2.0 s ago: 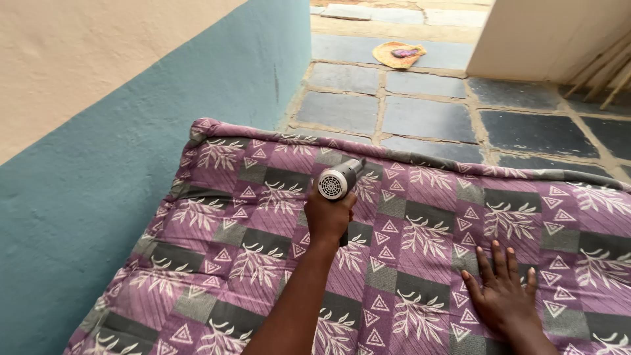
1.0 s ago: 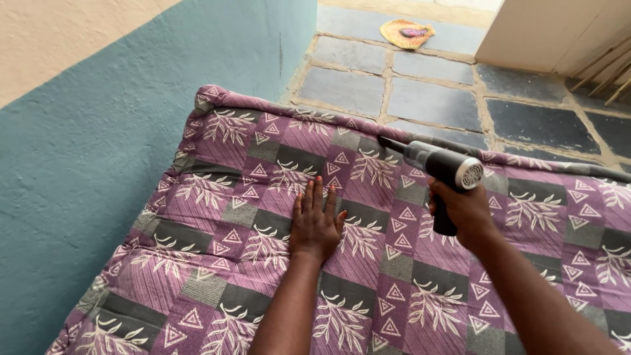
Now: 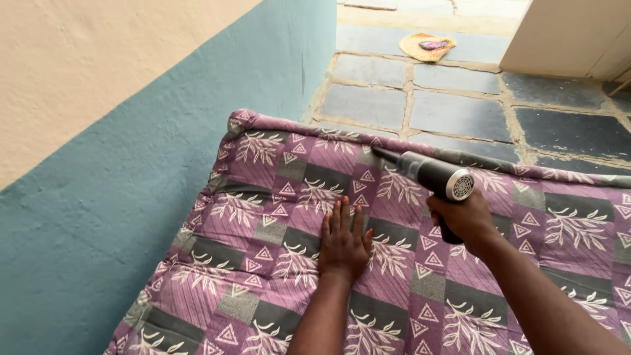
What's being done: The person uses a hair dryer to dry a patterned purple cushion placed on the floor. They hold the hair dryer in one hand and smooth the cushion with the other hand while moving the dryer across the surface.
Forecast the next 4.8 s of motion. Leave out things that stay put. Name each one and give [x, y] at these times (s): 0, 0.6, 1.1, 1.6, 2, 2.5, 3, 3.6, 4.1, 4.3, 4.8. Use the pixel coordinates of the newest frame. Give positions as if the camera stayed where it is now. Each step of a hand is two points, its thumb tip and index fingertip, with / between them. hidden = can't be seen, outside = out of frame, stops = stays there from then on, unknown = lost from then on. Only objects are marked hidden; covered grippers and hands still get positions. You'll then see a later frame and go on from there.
black and silver handheld dryer with nozzle: [435, 177] [463, 187] [434, 182] [415, 173] [413, 168] [398, 172] [391, 162] [344, 147] [309, 134] [285, 125] [284, 123]
left hand: [369, 230]/[356, 204] [372, 231]/[360, 205] [371, 231]/[359, 206] [369, 230]/[357, 205] [369, 229]/[359, 201] [309, 222]/[301, 197] stops
right hand: [429, 204]/[436, 191] [457, 214]/[463, 197] [428, 207]/[435, 188] [404, 202]/[412, 188] [405, 194]/[410, 183] [386, 195]/[395, 184] [372, 182]/[384, 174] [331, 170]/[337, 165] [297, 162]/[305, 152] [276, 155]/[283, 142] [281, 155]/[286, 140]

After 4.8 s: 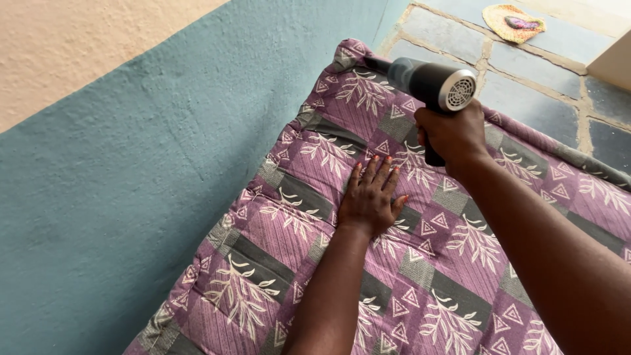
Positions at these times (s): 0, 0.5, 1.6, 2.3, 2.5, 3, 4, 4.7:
black and silver handheld dryer with nozzle: [434, 85] [489, 120] [494, 130] [478, 159] [433, 162] [427, 138] [396, 110] [364, 101]
left hand: [404, 195]/[396, 167] [404, 197]/[397, 168] [403, 197]/[396, 169] [470, 200]/[438, 164] [457, 177]/[420, 144] [433, 164]/[427, 120] [406, 131]/[389, 92] [374, 124]/[358, 84]
right hand: [417, 121]/[424, 105] [469, 151]/[480, 134] [472, 157]/[479, 146] [467, 182]/[473, 170] [417, 207]/[437, 171] [446, 297]/[494, 231] [442, 298]/[489, 235] [441, 296]/[486, 236]

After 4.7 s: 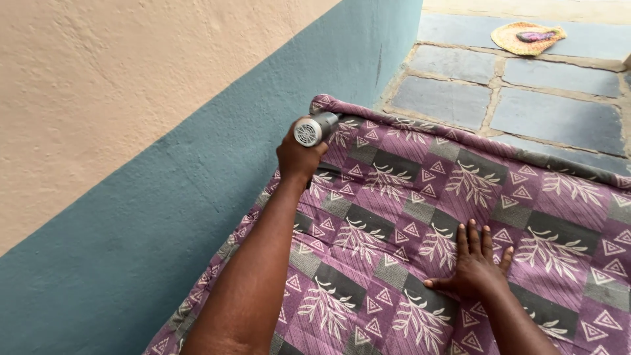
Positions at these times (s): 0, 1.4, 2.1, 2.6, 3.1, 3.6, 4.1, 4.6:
black and silver handheld dryer with nozzle: [314, 129] [300, 133] [300, 135] [323, 141] [350, 135] [382, 144] [370, 150] [368, 150]
left hand: [326, 144]/[308, 118] [308, 153]/[295, 121] [312, 151]/[292, 122] [334, 158]/[318, 127] [357, 152]/[344, 122] [390, 162]/[377, 132] [378, 171]/[368, 133] [379, 166]/[362, 138]

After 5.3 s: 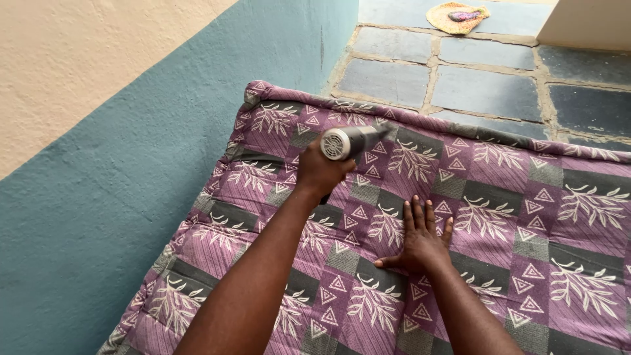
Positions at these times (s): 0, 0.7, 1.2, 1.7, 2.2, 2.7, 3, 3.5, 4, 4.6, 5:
black and silver handheld dryer with nozzle: [348, 142] [392, 150] [397, 149] [421, 145] [396, 143] [325, 132] [342, 153] [368, 169] [325, 120] [306, 108] [285, 116]
left hand: [353, 164]/[343, 134] [397, 175]/[390, 145] [403, 171]/[394, 137] [427, 170]/[418, 139] [404, 164]/[394, 129] [338, 152]/[320, 121] [358, 173]/[322, 135] [270, 206]/[256, 179] [244, 200]/[226, 184] stops
right hand: [376, 268]/[409, 201] [378, 267]/[411, 200] [378, 268]/[411, 200] [378, 266]/[412, 200] [379, 268]/[412, 200] [372, 268]/[406, 201] [359, 247]/[392, 196] [354, 197]/[375, 161] [317, 142]/[328, 124] [303, 138]/[311, 116] [291, 144]/[296, 118]

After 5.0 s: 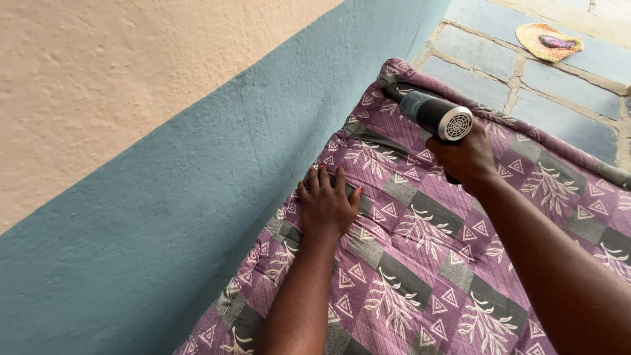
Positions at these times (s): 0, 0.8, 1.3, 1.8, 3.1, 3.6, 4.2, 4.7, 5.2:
black and silver handheld dryer with nozzle: [436, 115] [449, 93] [449, 96] [460, 95] [468, 100] [438, 105] [415, 133] [443, 112] [420, 109]
right hand: [433, 146]/[445, 120] [434, 120]/[446, 104] [437, 126]/[449, 105] [442, 126]/[459, 102] [451, 128]/[462, 110] [427, 135]/[437, 115] [411, 162]/[424, 118] [434, 142]/[448, 118] [417, 142]/[424, 115]

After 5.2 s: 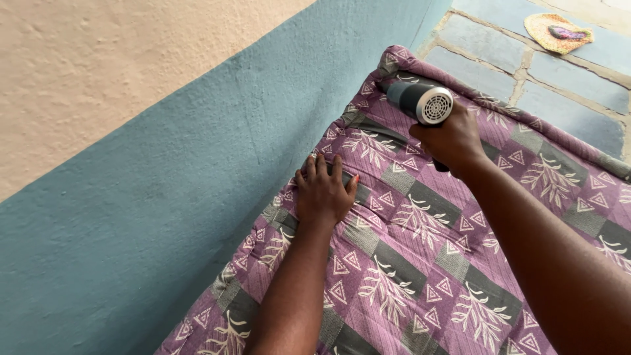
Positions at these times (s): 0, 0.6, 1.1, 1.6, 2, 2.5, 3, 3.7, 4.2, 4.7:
black and silver handheld dryer with nozzle: [420, 102] [427, 123] [437, 107] [470, 103] [429, 144] [444, 138] [454, 140] [486, 139] [492, 145] [496, 152]
right hand: [416, 134]/[425, 107] [423, 154]/[434, 123] [427, 139]/[441, 111] [455, 135]/[469, 109] [428, 173]/[439, 136] [438, 170]/[448, 132] [447, 170]/[458, 138] [477, 169]/[488, 142] [478, 175]/[489, 150] [483, 182]/[492, 159]

